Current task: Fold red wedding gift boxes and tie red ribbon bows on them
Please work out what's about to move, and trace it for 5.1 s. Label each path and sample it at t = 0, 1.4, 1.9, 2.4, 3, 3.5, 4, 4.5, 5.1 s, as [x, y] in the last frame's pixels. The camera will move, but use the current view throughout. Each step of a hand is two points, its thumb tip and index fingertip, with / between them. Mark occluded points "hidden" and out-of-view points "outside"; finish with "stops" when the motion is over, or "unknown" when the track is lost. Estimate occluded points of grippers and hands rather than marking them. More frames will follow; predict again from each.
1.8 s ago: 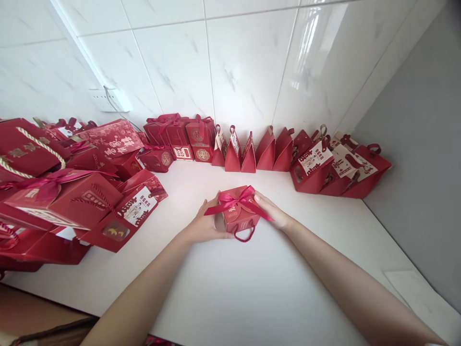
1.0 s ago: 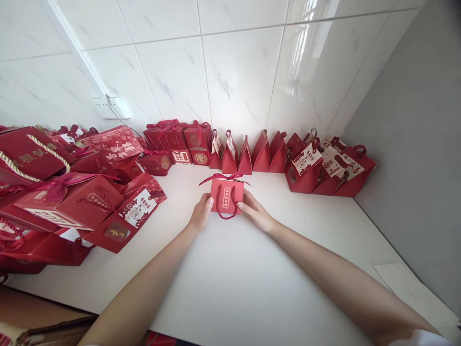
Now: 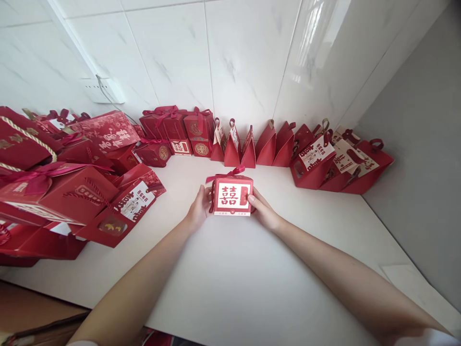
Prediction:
red gift box with ribbon bow and double-happiness panel: [232, 194] [228, 186] stops
left hand: [206, 185]/[221, 187] [210, 189]/[224, 189] [209, 186]/[224, 190] [211, 190]/[224, 198] [212, 190]/[223, 196] stops
right hand: [248, 196]/[240, 183] [242, 207]/[242, 177] [242, 206]/[243, 178] [242, 199]/[239, 183] [247, 190]/[240, 183] stops

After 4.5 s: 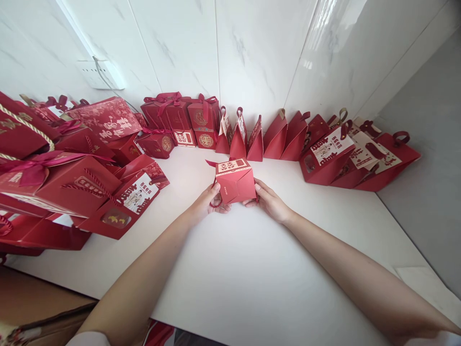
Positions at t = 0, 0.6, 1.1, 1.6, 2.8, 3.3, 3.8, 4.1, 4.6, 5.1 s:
red gift box with ribbon bow and double-happiness panel: [235, 181] [235, 181] [235, 181] [232, 180] [241, 188] [217, 174] [204, 182] [209, 180] [206, 170] [216, 171]
left hand: [219, 183]/[228, 189] [218, 183]/[229, 188] [212, 178]/[231, 186] [209, 178]/[230, 186] [229, 192]/[227, 178] [196, 177]/[223, 185] [197, 178]/[224, 179] [200, 179]/[226, 183] [195, 177]/[221, 177] [195, 174]/[225, 180]
right hand: [255, 184]/[246, 178] [255, 185]/[246, 178] [254, 185]/[247, 177] [253, 192]/[252, 171] [258, 188]/[248, 175] [253, 190]/[249, 175] stops

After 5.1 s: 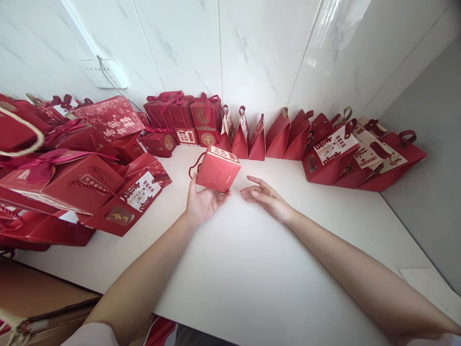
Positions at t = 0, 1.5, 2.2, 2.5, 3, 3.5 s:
red gift box with ribbon bow and double-happiness panel: [218, 170] [232, 186] [232, 185] [224, 196] [227, 203] [227, 205]
left hand: [197, 173]/[226, 178] [228, 202]/[222, 172] [200, 177]/[213, 172] [191, 171]/[206, 168] [196, 167]/[202, 153] [226, 228]/[240, 169]
right hand: [252, 193]/[248, 178] [254, 190]/[251, 171] [264, 180]/[258, 173] [274, 173]/[259, 171] [269, 175]/[256, 178] [267, 178]/[255, 181]

